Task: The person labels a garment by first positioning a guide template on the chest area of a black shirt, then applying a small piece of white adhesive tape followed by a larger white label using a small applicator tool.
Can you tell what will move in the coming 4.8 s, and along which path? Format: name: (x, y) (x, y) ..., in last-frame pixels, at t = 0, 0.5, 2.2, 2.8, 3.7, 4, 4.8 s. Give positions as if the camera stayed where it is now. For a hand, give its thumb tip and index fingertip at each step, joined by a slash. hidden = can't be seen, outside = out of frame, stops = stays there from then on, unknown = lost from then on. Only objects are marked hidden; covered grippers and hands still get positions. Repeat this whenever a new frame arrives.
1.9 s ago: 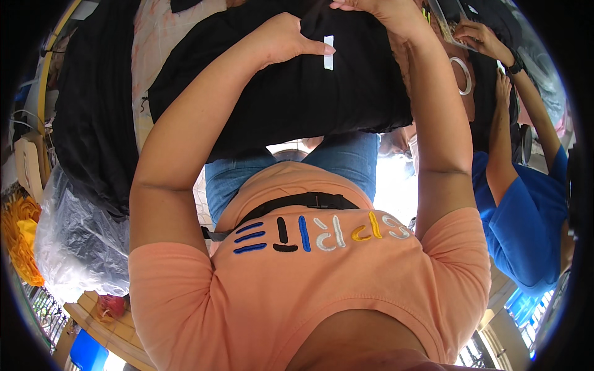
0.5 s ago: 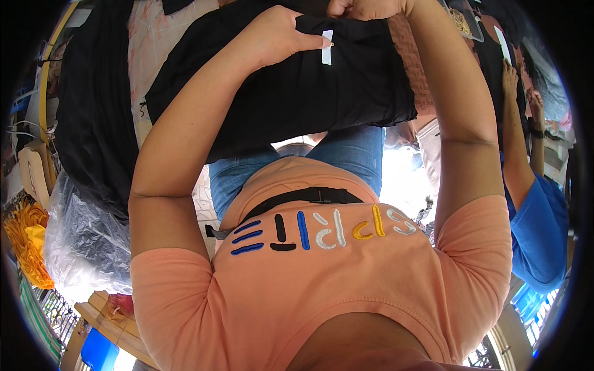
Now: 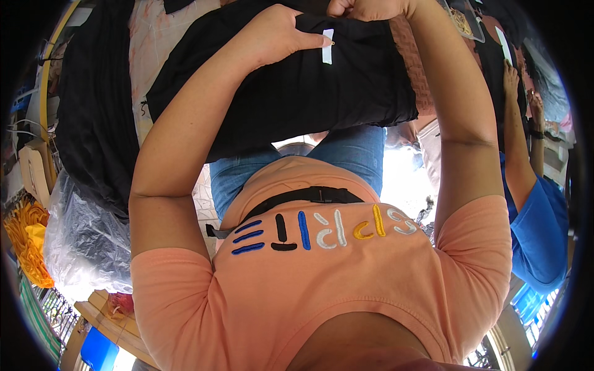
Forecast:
left hand: (325, 44)/(314, 43) (329, 43)/(313, 37) (330, 46)/(324, 44) (330, 44)/(326, 42) (331, 46)/(327, 44) (331, 47)/(327, 45) (333, 44)/(331, 39)
right hand: (350, 31)/(344, 32) (339, 14)/(331, 9) unknown

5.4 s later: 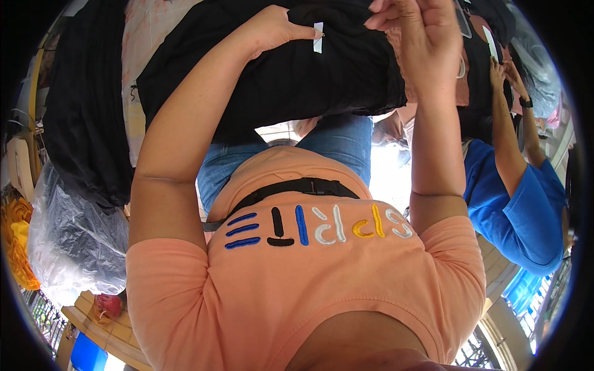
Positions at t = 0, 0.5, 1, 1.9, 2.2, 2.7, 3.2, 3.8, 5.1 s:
sewing needle with thread: hidden hidden hidden hidden (327, 51) (327, 44) (326, 43) (328, 35) hidden
left hand: (322, 34)/(318, 31) (320, 36)/(316, 34) (323, 40)/(304, 27) (324, 35)/(320, 32) (318, 39)/(314, 38) (315, 42)/(311, 41) (316, 42)/(313, 41) (324, 41)/(311, 34) (319, 36)/(304, 27)

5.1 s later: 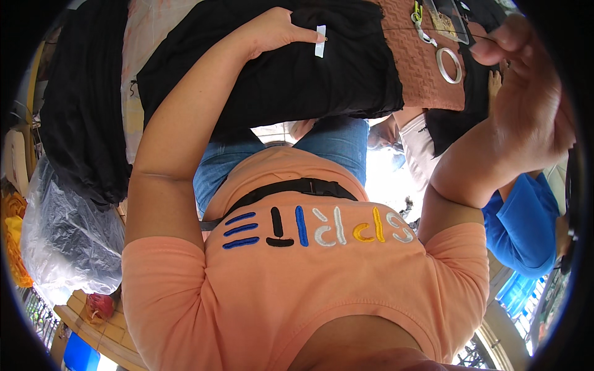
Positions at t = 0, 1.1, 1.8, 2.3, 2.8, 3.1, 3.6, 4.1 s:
left hand: (321, 41)/(306, 31) (323, 44)/(317, 40) (318, 46)/(314, 44) (318, 46)/(316, 44) (318, 45)/(316, 43) (322, 45)/(321, 42) (333, 39)/(305, 27) (327, 47)/(306, 32)

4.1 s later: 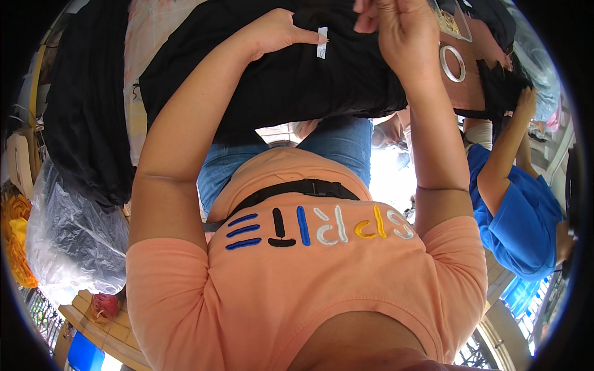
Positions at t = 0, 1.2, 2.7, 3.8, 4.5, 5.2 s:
left hand: (327, 45)/(306, 30) (325, 46)/(307, 34) (323, 48)/(311, 43) (327, 34)/(318, 19) (331, 52)/(305, 19) (325, 38)/(314, 17)

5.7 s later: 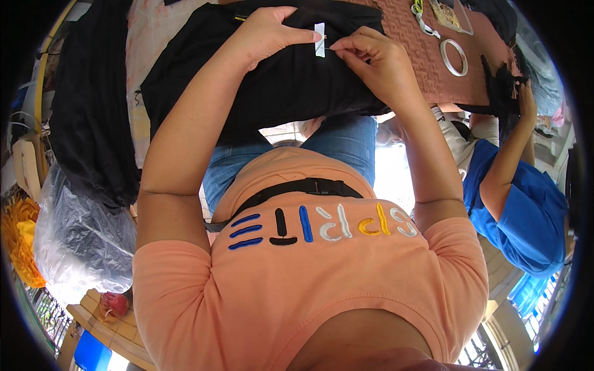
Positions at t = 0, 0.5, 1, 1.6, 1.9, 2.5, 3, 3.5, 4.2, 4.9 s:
black shirt: (282, 74) (284, 76) (287, 75) (285, 74) (288, 74) (286, 74) (283, 77) (292, 81) (295, 53) (305, 74)
left hand: (319, 37)/(317, 29) (319, 39)/(316, 30) (326, 44)/(316, 21) (321, 37)/(312, 24) (322, 42)/(311, 21) (324, 44)/(317, 26) (326, 42)/(322, 19) (328, 45)/(321, 16) unknown
right hand: (340, 54)/(336, 49) (341, 58)/(334, 53) outside (347, 51)/(339, 47) (345, 46)/(338, 43) outside unknown

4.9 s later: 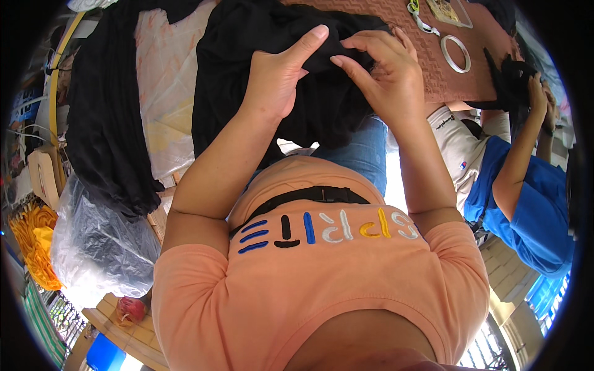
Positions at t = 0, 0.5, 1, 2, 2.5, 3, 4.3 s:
black shirt: (306, 85) (296, 84) (302, 83) (313, 86) (315, 88) stops
left hand: (321, 30)/(322, 41) (312, 33)/(303, 47) (319, 42)/(311, 46) (336, 47)/(315, 70) (335, 56)/(326, 63) (339, 55)/(333, 62) (340, 58)/(340, 55)
right hand: (344, 57)/(349, 46) (413, 50)/(406, 46) (528, 74)/(523, 73) (390, 63)/(380, 48) (358, 70)/(351, 55) (360, 69)/(352, 55) (361, 67)/(356, 59)

